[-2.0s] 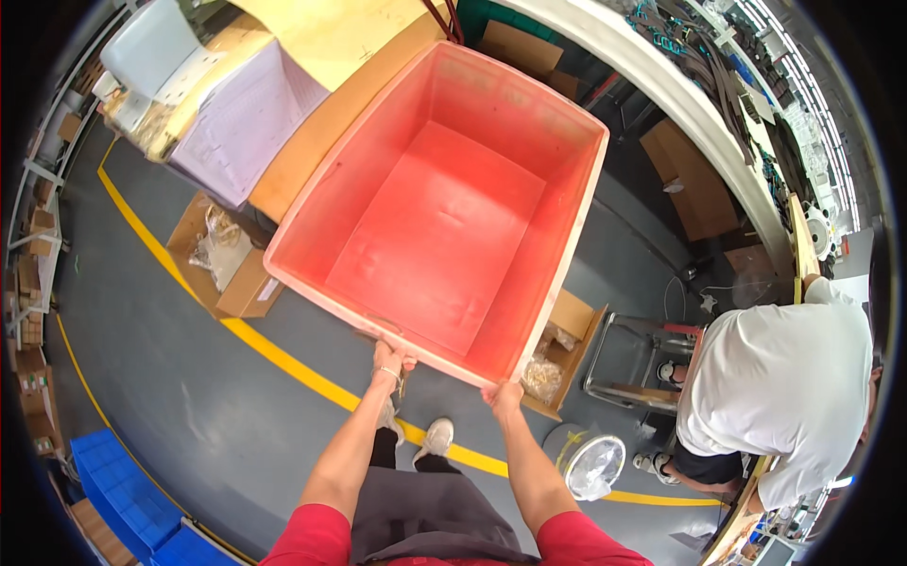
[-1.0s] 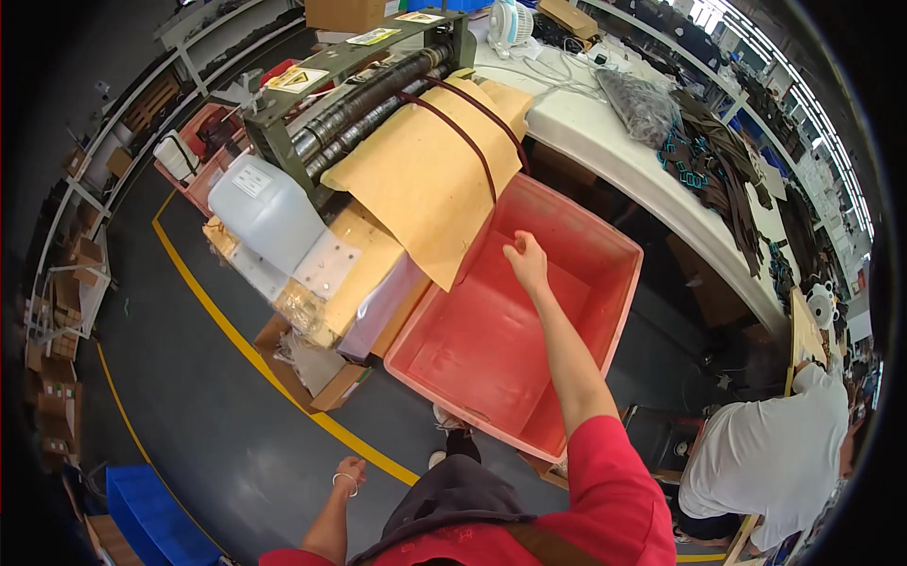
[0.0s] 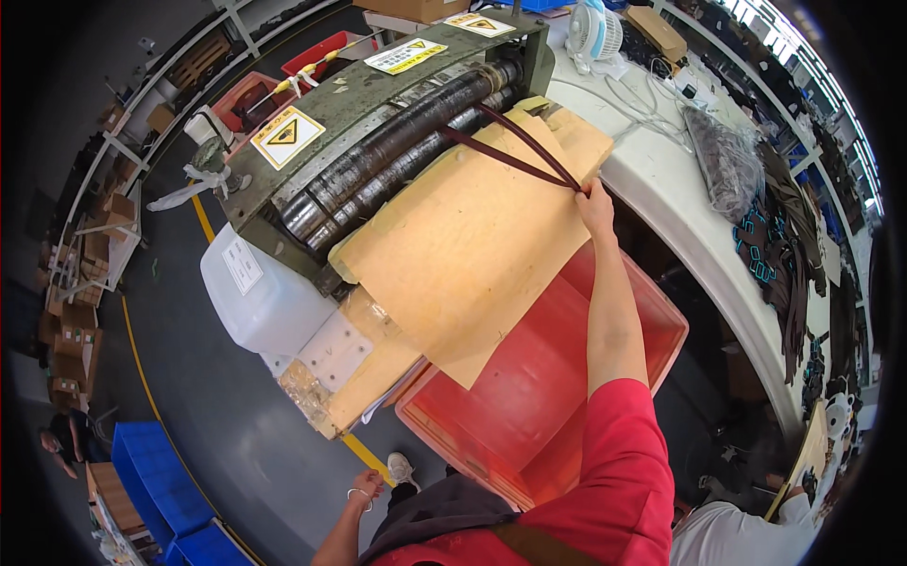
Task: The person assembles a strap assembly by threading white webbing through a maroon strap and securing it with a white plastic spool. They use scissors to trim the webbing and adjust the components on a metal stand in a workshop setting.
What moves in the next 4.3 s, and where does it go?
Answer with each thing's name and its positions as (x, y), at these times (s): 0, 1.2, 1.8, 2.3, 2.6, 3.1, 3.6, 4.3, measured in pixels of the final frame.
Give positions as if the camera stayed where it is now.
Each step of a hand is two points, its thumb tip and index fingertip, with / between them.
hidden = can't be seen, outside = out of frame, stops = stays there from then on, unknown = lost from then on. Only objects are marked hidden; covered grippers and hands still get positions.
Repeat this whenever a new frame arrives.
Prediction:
pair of long maroon straps: (524, 153) (590, 175) (350, 107) stops
left hand: (381, 475)/(378, 473) (365, 492)/(360, 488) (319, 516)/(317, 513) (270, 509)/(275, 509) (249, 483)/(254, 484) (201, 420)/(204, 420) (174, 354)/(177, 355) (213, 262)/(216, 262)
right hand: (582, 194)/(587, 189) (686, 287)/(688, 274) (537, 393)/(555, 372) (297, 439)/(301, 431) (307, 389)/(313, 390) (229, 345)/(234, 346) (268, 396)/(270, 397) (253, 290)/(249, 288)

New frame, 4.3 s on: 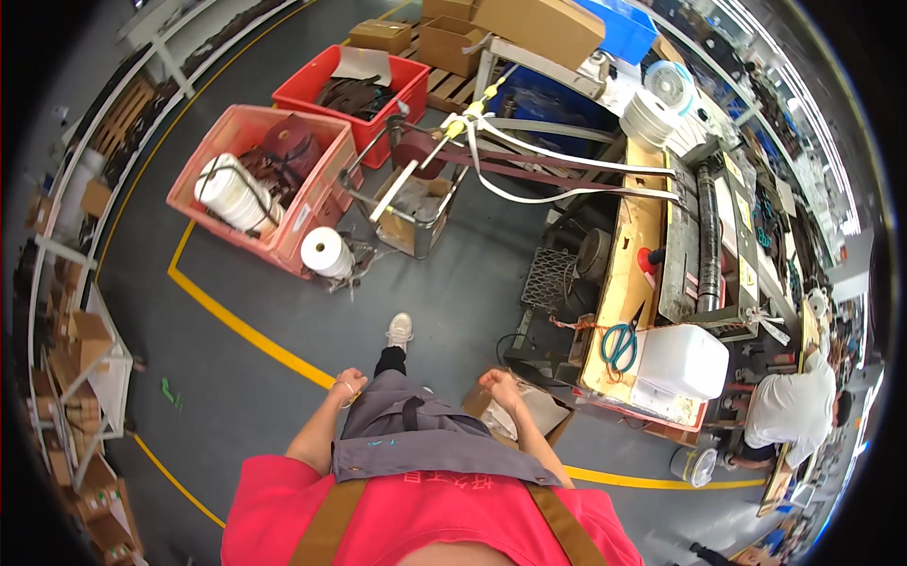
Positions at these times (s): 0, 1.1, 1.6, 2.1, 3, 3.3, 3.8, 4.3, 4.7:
white webbing strip: (567, 158) (567, 158) (579, 167) (570, 147) (574, 151) (582, 160) (573, 167) (566, 177) (566, 180)
left hand: (365, 378)/(358, 375) (471, 114)/(474, 111) (477, 146)/(482, 143) (491, 117)/(490, 119) (474, 119)/(473, 120) (512, 116)/(513, 118) (514, 101)/(511, 108) (462, 124)/(455, 133) (463, 130)/(461, 138)
right hand: (487, 386)/(483, 387) (710, 97)/(717, 76) (615, 184)/(617, 172) (514, 178)/(509, 181) (558, 130)/(551, 131) (541, 132)/(534, 132) (521, 177)/(519, 180) (551, 303)/(551, 305) (613, 373)/(619, 380)

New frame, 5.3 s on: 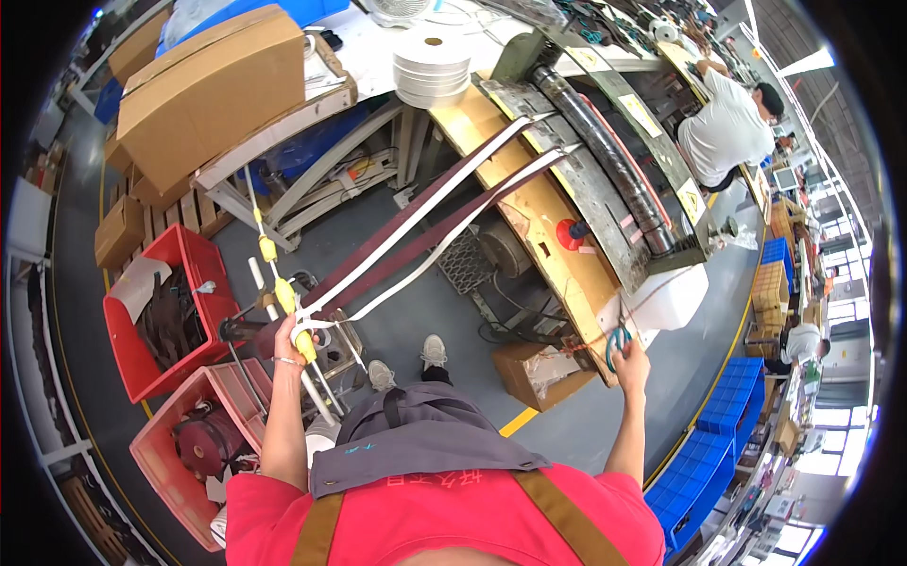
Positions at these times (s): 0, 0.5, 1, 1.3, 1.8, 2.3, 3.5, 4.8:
teal-handled scissors: (618, 338) (606, 397) (435, 368) (390, 352) (352, 334) (396, 370) (419, 377) (648, 493)
white webbing strip: (418, 216) (414, 218) (412, 219) (413, 227) (412, 218) (429, 198) stops
white webbing strip: (442, 245) (435, 246) (431, 247) (430, 250) (432, 249) (438, 246) (498, 193) (498, 193)
tangled white webbing scrap: (308, 321) (311, 319) (310, 323) (314, 321) (317, 320) (317, 327) (320, 335) (552, 396)
left hand: (290, 313)/(303, 310) (293, 312)/(302, 311) (293, 316)/(303, 310) (290, 314)/(303, 311) (297, 313)/(304, 312) (297, 319)/(307, 316) (305, 325)/(313, 323) (554, 389)/(548, 388)
right hand: (621, 354)/(627, 352) (610, 407)/(611, 395) (440, 379)/(434, 355) (379, 356)/(381, 337) (331, 330)/(338, 327) (381, 354)/(377, 365) (402, 372)/(408, 375) (631, 493)/(642, 475)

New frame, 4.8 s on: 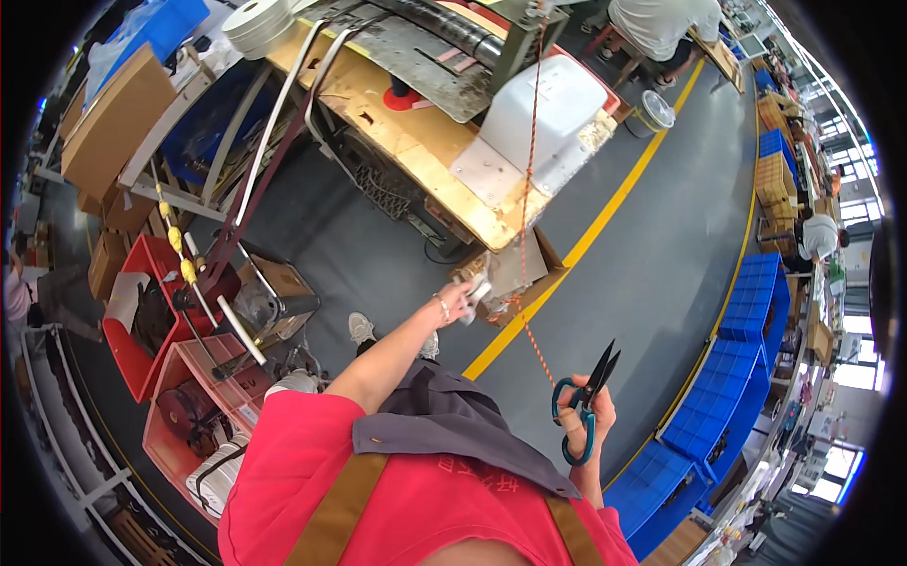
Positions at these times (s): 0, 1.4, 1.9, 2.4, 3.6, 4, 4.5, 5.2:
teal-handled scissors: (582, 408) (461, 162) stops
white webbing strip: (323, 71) (323, 71) (344, 93) (309, 86) (273, 135) (294, 145) (325, 83) (325, 83)
left hand: (471, 283)/(471, 286) (245, 244)/(252, 239) unknown
right hand: (557, 407)/(571, 378) (345, 158)/(351, 151) (332, 149)/(335, 148) (285, 195)/(288, 191) (253, 184)/(250, 198) (254, 209)/(256, 219) (283, 264)/(295, 251) (218, 288)/(218, 283)

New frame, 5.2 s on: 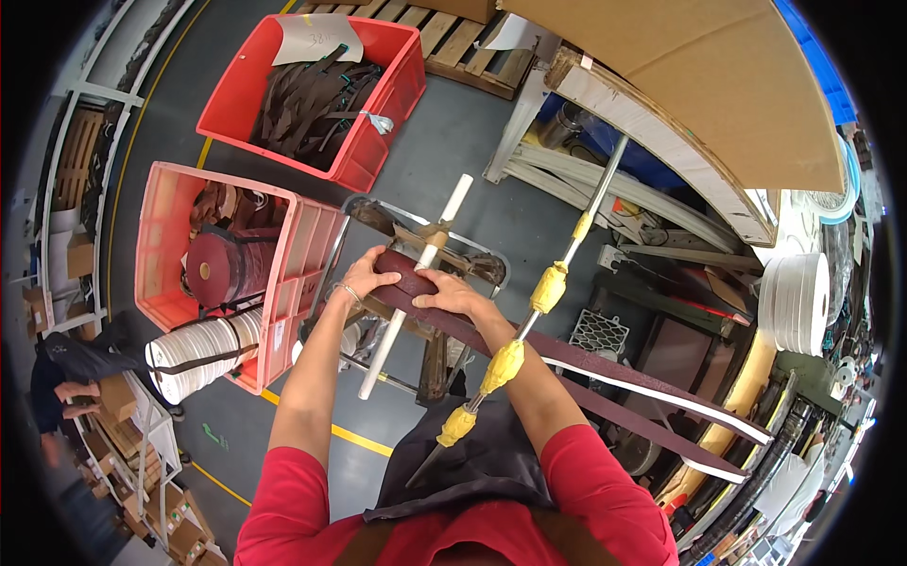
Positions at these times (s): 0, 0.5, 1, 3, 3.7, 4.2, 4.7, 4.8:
roll of maroon strap: (408, 273) (412, 279) (424, 265) (430, 259) stops
roll of white webbing: (813, 303) (813, 303) (813, 303) (813, 303) (813, 303) (813, 306) (797, 271) (799, 274)
left hand: (397, 277)/(386, 249) (399, 290)/(397, 260) (407, 275)/(401, 241) (201, 467)/(187, 409) (245, 550)/(274, 482) (387, 488)/(398, 440) (469, 485)/(470, 444) (489, 488)/(492, 447)
right hand: (418, 300)/(419, 271) (420, 296)/(440, 276) (439, 278)/(451, 265) (569, 488)/(576, 469) (577, 482)/(587, 462) (779, 353)/(795, 343) (788, 301)/(807, 270) (791, 301)/(808, 268)

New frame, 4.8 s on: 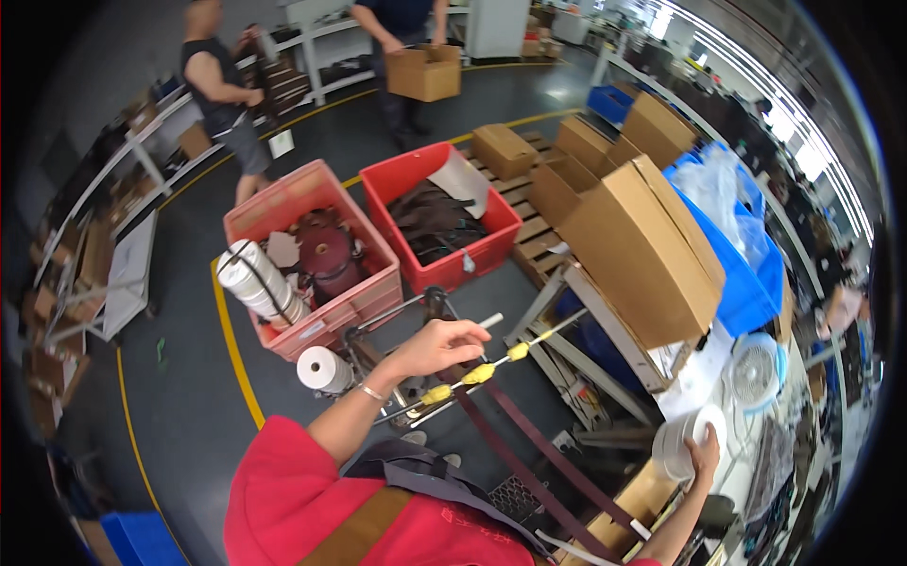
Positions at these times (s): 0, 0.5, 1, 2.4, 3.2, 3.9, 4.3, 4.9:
roll of white webbing: (706, 436) (694, 443) (686, 435) (493, 403) (475, 471) (419, 469) (422, 479) (441, 450)
left hand: (475, 351)/(484, 339) (487, 362)/(492, 354) (497, 368)/(504, 358) (458, 411)/(493, 381) (438, 519)/(471, 444) (374, 558)/(370, 454) (361, 550)/(393, 450) (389, 495)/(425, 419)
right hand: (687, 442)/(709, 423) (695, 441)/(712, 425) (681, 446)/(705, 421) (458, 446)/(505, 405) (446, 545)/(462, 549) (400, 556)/(396, 560) (392, 560)/(389, 562) (389, 504)/(385, 510)

